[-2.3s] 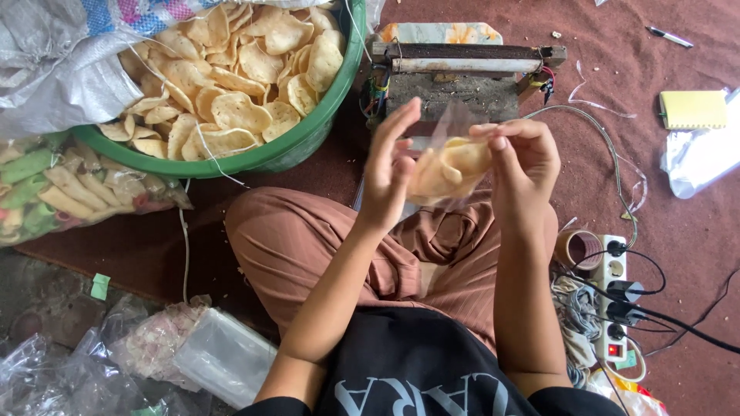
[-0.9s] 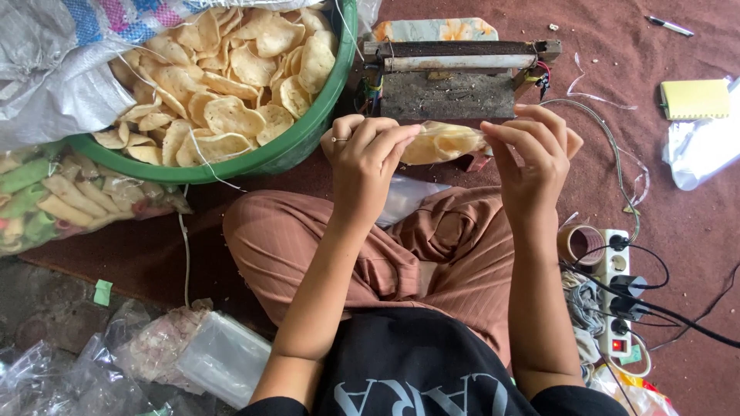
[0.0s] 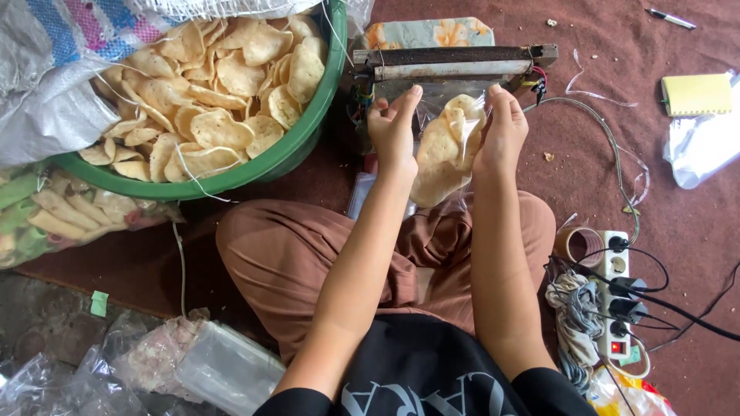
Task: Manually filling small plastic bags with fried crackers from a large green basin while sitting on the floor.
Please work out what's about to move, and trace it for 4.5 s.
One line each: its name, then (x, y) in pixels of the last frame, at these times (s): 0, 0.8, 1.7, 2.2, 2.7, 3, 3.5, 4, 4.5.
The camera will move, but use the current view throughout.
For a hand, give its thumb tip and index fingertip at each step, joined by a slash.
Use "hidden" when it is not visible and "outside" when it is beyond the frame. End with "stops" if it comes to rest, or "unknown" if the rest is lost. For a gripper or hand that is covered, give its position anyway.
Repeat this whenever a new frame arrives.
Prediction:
clear plastic bag of crackers: (447, 148) (449, 140) (448, 139) (446, 140) (442, 139) (441, 140) (434, 144) (458, 177) (440, 163)
left hand: (419, 87)/(387, 103) (417, 85)/(394, 97) (416, 84)/(393, 100) (413, 86)/(391, 103) (407, 86)/(387, 104) (406, 86)/(385, 105) (398, 92)/(376, 108) (441, 146)/(390, 160) (407, 149)/(362, 165)
right hand: (499, 89)/(493, 96) (500, 82)/(492, 89) (499, 82)/(492, 88) (495, 84)/(490, 89) (489, 81)/(483, 86) (489, 80)/(483, 84) (481, 85)/(477, 88) (558, 143)/(516, 127) (471, 138)/(474, 119)

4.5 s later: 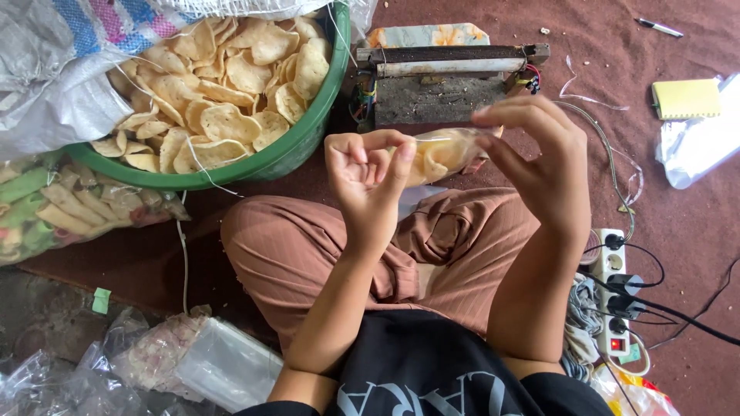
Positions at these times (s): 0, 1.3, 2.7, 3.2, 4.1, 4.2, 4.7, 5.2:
clear plastic bag of crackers: (442, 156) (429, 177) (460, 173) (429, 192) (401, 199) (417, 167) hidden hidden
left hand: (411, 141)/(367, 157) (393, 152)/(351, 175) (399, 151)/(378, 150) (418, 214)/(411, 175) (294, 166)/(327, 138) (296, 173)/(309, 159) (383, 201)/(361, 189) (361, 183)/(359, 185)
right hand: (472, 133)/(475, 115) (483, 144)/(484, 146) (446, 198)/(474, 141) (438, 220)/(453, 171) (442, 233)/(437, 191) (465, 194)/(457, 159) (440, 211)/(452, 159) (433, 241)/(431, 206)

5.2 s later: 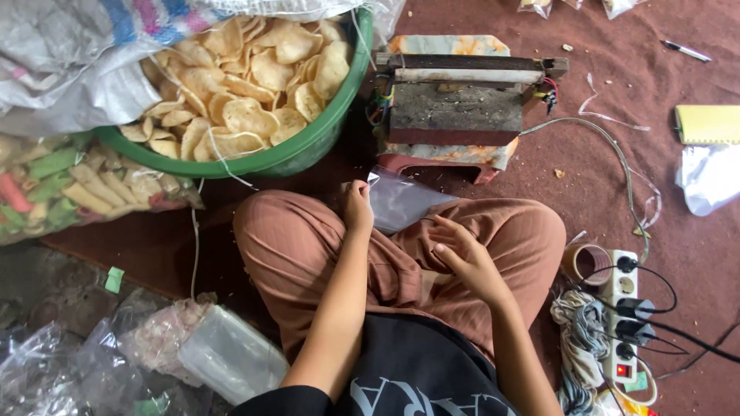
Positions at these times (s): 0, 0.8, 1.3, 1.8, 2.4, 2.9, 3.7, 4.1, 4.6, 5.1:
small clear plastic bag: (399, 200) (214, 248) (192, 238) (241, 199) (302, 181) (333, 186) (328, 195) (302, 223) (275, 212) (284, 208)
small round cracker: hidden hidden (286, 161) (301, 180) (314, 196) (339, 204) hidden hidden hidden hidden
oval cracker: hidden (308, 84) (308, 84) (308, 84) (329, 80) (303, 111) (304, 195) (308, 228) (276, 227) (269, 221)
large pale cracker: hidden hidden hidden hidden hidden hidden hidden hidden (231, 127) (257, 148)
left hand: (369, 186)/(367, 188) (181, 255)/(183, 255) (243, 176)/(236, 152) (279, 188)/(253, 146) (311, 233)/(302, 204) (327, 236)/(321, 207) (325, 232)/(314, 198) (305, 248)/(289, 190) (285, 252)/(272, 224) (279, 246)/(264, 214)
right hand: (437, 249)/(436, 214) (269, 143)/(279, 142) (310, 150)/(315, 134) (279, 207)/(277, 179) (336, 75)/(331, 42) (315, 78)/(306, 72) (302, 147)/(308, 160) (273, 216)/(264, 204) (251, 118)/(250, 114) (266, 117)/(253, 106)

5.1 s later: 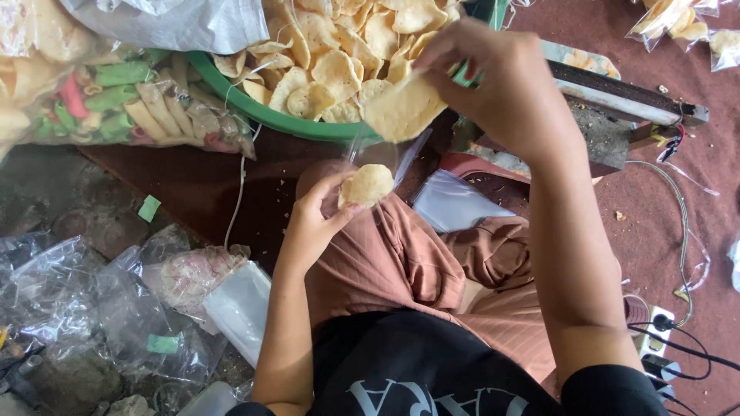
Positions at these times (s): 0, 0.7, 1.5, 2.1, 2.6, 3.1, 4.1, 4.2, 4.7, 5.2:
small clear plastic bag: (372, 176) (372, 172) (364, 174) (398, 186) (403, 183) (398, 187) (359, 186) (356, 185) (368, 179) (383, 195)
large pale cracker: (405, 106) (371, 158) hidden hidden hidden hidden hidden hidden hidden hidden
speckled oval cracker: hidden hidden (380, 21) (432, 120) (415, 172) (403, 186) (367, 205) (364, 204) (376, 198) hidden
small curled cracker: hidden hidden hidden hidden hidden hidden hidden hidden (382, 83) (420, 154)
left hand: (356, 213)/(351, 176) (366, 200)/(353, 166) (362, 212)/(350, 175) (394, 214)/(384, 176) (393, 216)/(383, 173) (390, 217)/(380, 176) (352, 216)/(342, 180) (349, 215)/(340, 179) (362, 209)/(351, 170) (377, 226)/(370, 182)
right hand: (426, 77)/(424, 61) (394, 138)/(395, 135) (398, 45)/(394, 34) (441, 89)/(411, 80) (422, 143)/(419, 134) (418, 143)/(413, 154) (375, 79)/(357, 41) (375, 80)/(368, 42) (388, 65)/(389, 48) (435, 136)/(406, 137)

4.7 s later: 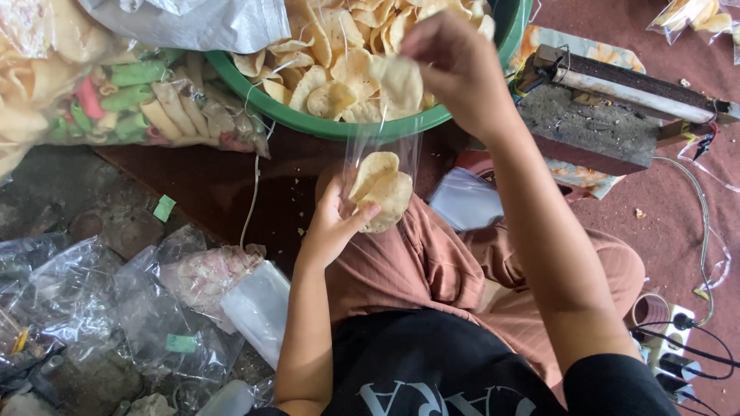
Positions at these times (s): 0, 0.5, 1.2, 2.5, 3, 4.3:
small clear plastic bag: (382, 179) (398, 196) (419, 201) (371, 191) (347, 187) (390, 212)
small curled cracker: (399, 83) (435, 154) (426, 198) (367, 181) (342, 177) hidden
left hand: (376, 209)/(364, 170) (391, 226)/(384, 182) (415, 230)/(411, 184) (371, 217)/(364, 187) (349, 214)/(341, 178) (376, 242)/(372, 189)
right hand: (405, 66)/(407, 48) (451, 136)/(422, 138) (459, 200)/(451, 208) (340, 83)/(325, 86) (381, 79)/(378, 67) (425, 164)/(410, 158)

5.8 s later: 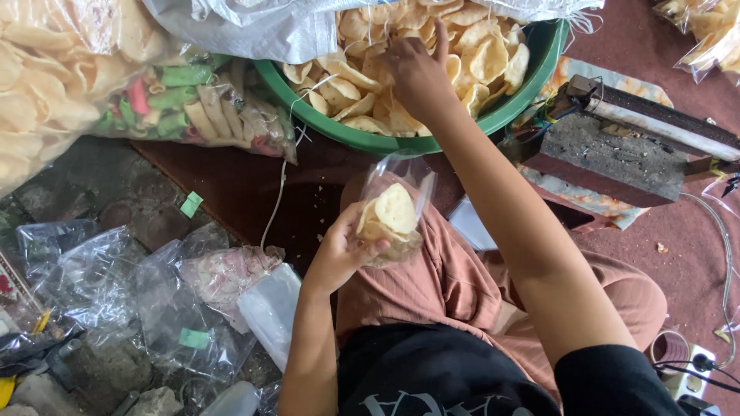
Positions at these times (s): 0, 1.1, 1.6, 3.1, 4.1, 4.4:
small clear plastic bag: (393, 214) (550, 258) (588, 241) (551, 233) (588, 206) (593, 194)
left hand: (385, 244)/(381, 206) (519, 273)/(538, 230) (588, 270)/(599, 220) (538, 204)/(532, 201) (586, 156)/(571, 145) (591, 137)/(554, 139)
right hand: (399, 73)/(377, 56) (602, 247)/(601, 230) (630, 239)/(655, 237) (603, 228)/(612, 235) (656, 185)/(649, 190) (667, 166)/(658, 168)

